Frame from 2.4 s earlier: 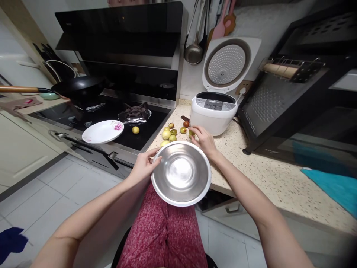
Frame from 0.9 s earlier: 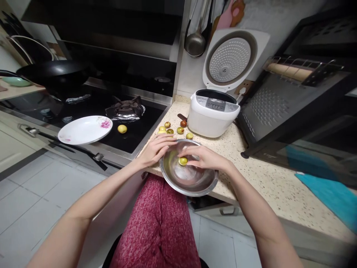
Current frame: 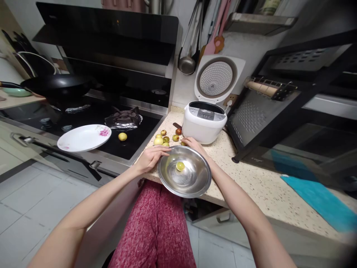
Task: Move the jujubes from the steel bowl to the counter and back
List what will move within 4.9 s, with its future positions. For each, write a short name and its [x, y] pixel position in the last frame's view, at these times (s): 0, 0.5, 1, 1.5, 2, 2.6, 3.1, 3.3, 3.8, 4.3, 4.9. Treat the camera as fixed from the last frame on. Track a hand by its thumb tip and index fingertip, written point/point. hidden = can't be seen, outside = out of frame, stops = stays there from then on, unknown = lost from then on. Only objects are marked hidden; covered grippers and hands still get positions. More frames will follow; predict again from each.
yellow-brown jujube: [184, 143] [180, 154] [177, 167] [176, 170] stops
yellow jujube: [123, 136] [123, 136] [123, 136] [123, 136] [123, 136] [148, 146] [173, 157] [175, 159] [180, 156] [182, 161] [181, 164]
left hand: [161, 153]/[170, 156] [163, 155]/[173, 156] [163, 155]/[172, 156] [163, 154]/[172, 155] [135, 138]/[141, 128] [128, 137]/[132, 132] [175, 161]/[175, 146] [179, 166]/[177, 147] [162, 162]/[172, 162] [162, 166]/[172, 170] [161, 166]/[172, 169]
right hand: [182, 147]/[179, 141] [182, 157]/[176, 151] [178, 170]/[171, 169] [177, 165]/[172, 161] [181, 155]/[177, 154] [180, 154]/[176, 154] [180, 158]/[174, 152] [176, 162]/[171, 157] [181, 159]/[174, 154] [184, 163]/[174, 161] [184, 159]/[176, 157]

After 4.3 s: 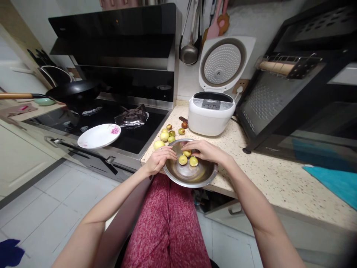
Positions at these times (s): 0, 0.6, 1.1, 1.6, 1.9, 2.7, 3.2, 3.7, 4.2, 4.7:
red and yellow jujube: [181, 131] [181, 131] [181, 131] [189, 130] [195, 129] [180, 159] stops
right hand: [190, 155]/[180, 153] [189, 151]/[182, 149] [188, 132]/[183, 130] [181, 135]/[176, 133] [195, 132]/[189, 127] [187, 171]/[182, 171] [187, 160]/[183, 159] [185, 131]/[179, 129] [184, 130]/[179, 127] [190, 129]/[184, 125]

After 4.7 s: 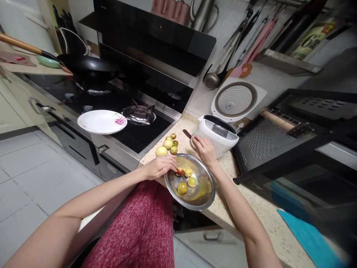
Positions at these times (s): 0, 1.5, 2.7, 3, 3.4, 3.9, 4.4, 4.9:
steel bowl: [189, 182] [190, 181] [191, 182] [193, 182] [197, 183] [194, 181] stops
green jujube: [173, 150] [173, 150] [177, 146] [183, 151] [183, 161] [183, 176] [177, 181] [178, 176]
left hand: [171, 167]/[178, 174] [167, 155]/[175, 153] [176, 151]/[181, 144] [182, 155]/[189, 146] [188, 172]/[202, 169] [175, 159]/[185, 158] [175, 162]/[184, 165] [173, 164]/[181, 170]
right hand: [195, 144]/[190, 139] [189, 179]/[183, 175] [198, 160]/[193, 160] [197, 162]/[194, 157] [191, 172]/[191, 162] [184, 182]/[181, 172] [180, 186]/[173, 180] [205, 153]/[200, 149]

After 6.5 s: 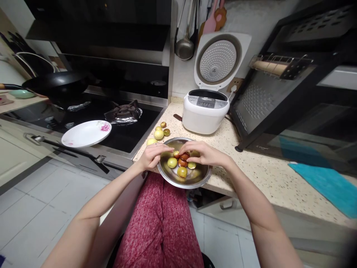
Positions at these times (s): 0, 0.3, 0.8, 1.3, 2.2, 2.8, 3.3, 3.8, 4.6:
red jujube with yellow tip: [185, 156] [189, 158] [190, 158] [191, 166] stops
mottled green-brown jujube: [167, 132] [167, 132] [167, 132] [167, 132] [167, 133] [187, 137] [194, 157] stops
left hand: [162, 156]/[174, 151] [162, 155]/[174, 151] [162, 156]/[174, 151] [162, 156]/[173, 151] [161, 157]/[173, 156] [162, 158]/[172, 156] [162, 158]/[172, 157] [161, 158]/[172, 157] [152, 140]/[160, 136]
right hand: [186, 159]/[179, 157] [190, 161]/[184, 160] [192, 162]/[186, 159] [189, 160]/[185, 160] [168, 137]/[163, 130] [187, 144]/[183, 135] [195, 162]/[190, 158] [192, 161]/[190, 161] [169, 129]/[163, 125]

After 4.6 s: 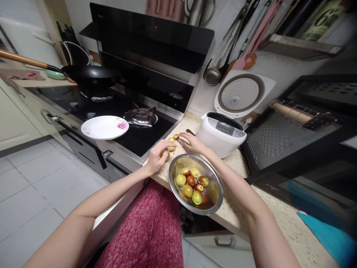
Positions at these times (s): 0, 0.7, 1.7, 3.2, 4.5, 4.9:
small red-brown jujube: [176, 137] [182, 137] [193, 180] [196, 181] stops
left hand: [168, 150]/[176, 149] [173, 197]/[182, 182] [174, 197]/[181, 183] [172, 150]/[175, 142] [168, 138]/[176, 136] [169, 144]/[176, 141]
right hand: [181, 142]/[177, 137] [183, 140]/[179, 138] [194, 186]/[189, 179] [199, 172]/[195, 172] [205, 167]/[196, 158] [205, 167]/[195, 157]

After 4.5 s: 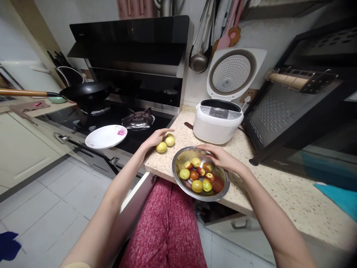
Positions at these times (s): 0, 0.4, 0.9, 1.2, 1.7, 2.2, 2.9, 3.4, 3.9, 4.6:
small yellow jujube: hidden [170, 138] [167, 131] [184, 153] [187, 183] [189, 179] stops
large pale yellow jujube: [162, 147] [162, 147] [162, 147] [162, 147] [162, 147] [162, 147] [163, 148] [164, 146] [186, 156] [197, 160]
left hand: [166, 135]/[174, 132] [168, 140]/[174, 137] [169, 134]/[173, 130] [183, 155]/[193, 152] [187, 182]/[199, 185] [185, 195]/[196, 190] [169, 155]/[171, 148] [168, 152]/[171, 146] [189, 164]/[191, 146] [180, 153]/[186, 146]
right hand: [206, 156]/[194, 148] [206, 156]/[194, 148] [206, 156]/[194, 148] [206, 156]/[193, 148] [207, 155]/[194, 147] [207, 155]/[194, 147] [207, 156]/[194, 147] [205, 155]/[194, 147] [198, 161]/[188, 155] [199, 165]/[190, 156]

